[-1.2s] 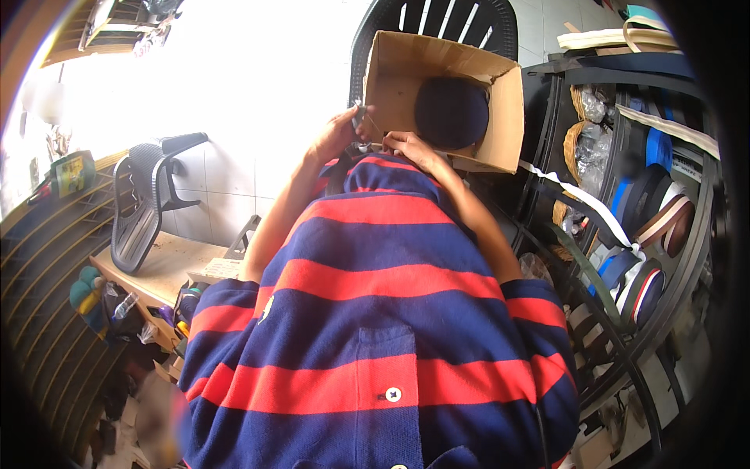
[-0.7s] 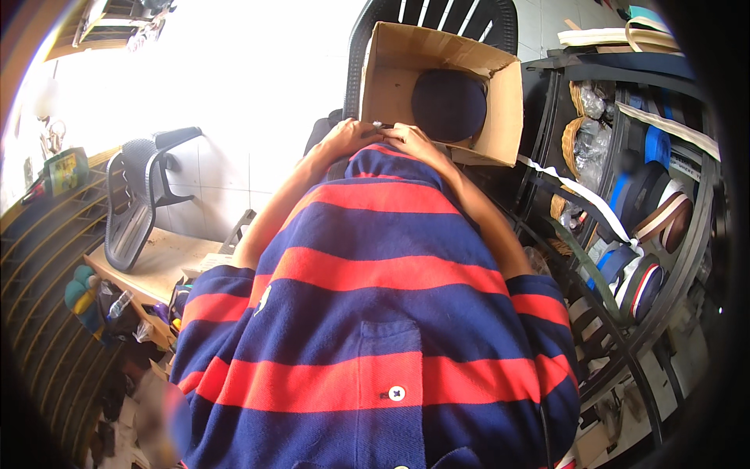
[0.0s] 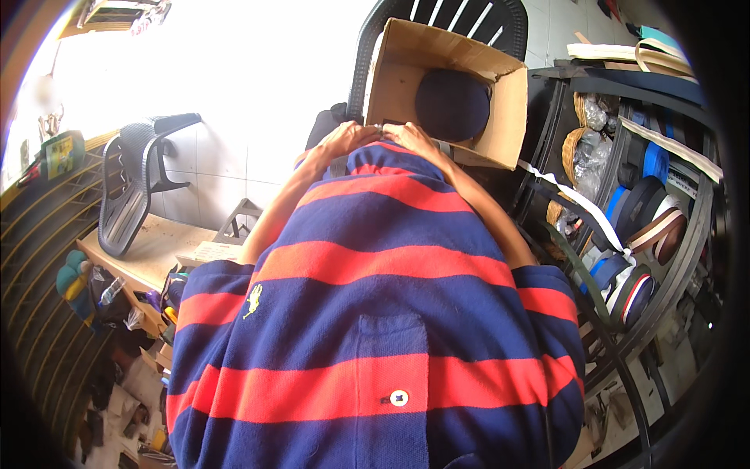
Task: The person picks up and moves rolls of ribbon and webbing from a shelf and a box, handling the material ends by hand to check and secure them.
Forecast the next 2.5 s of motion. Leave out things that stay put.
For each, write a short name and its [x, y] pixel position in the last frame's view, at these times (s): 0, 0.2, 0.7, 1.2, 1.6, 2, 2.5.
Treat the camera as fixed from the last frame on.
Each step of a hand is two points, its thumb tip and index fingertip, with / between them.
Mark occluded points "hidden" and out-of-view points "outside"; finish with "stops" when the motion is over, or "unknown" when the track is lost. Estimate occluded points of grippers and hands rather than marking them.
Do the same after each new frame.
grey webbing roll: hidden hidden hidden [411, 148] [413, 148] [407, 148] [456, 185]
small metal snips: [366, 124] [361, 125] [350, 127] [345, 121] [342, 112] hidden hidden
left hand: [378, 141]/[375, 137] [376, 141]/[373, 137] [351, 124]/[346, 130] [350, 127]/[349, 125] [388, 153]/[390, 149] [389, 150]/[391, 134] [432, 182]/[441, 161]
right hand: [384, 137]/[385, 134] [386, 137]/[387, 136] [402, 138]/[398, 133] [448, 174]/[455, 168] [428, 164]/[443, 149] [423, 163]/[432, 153] [472, 210]/[480, 204]

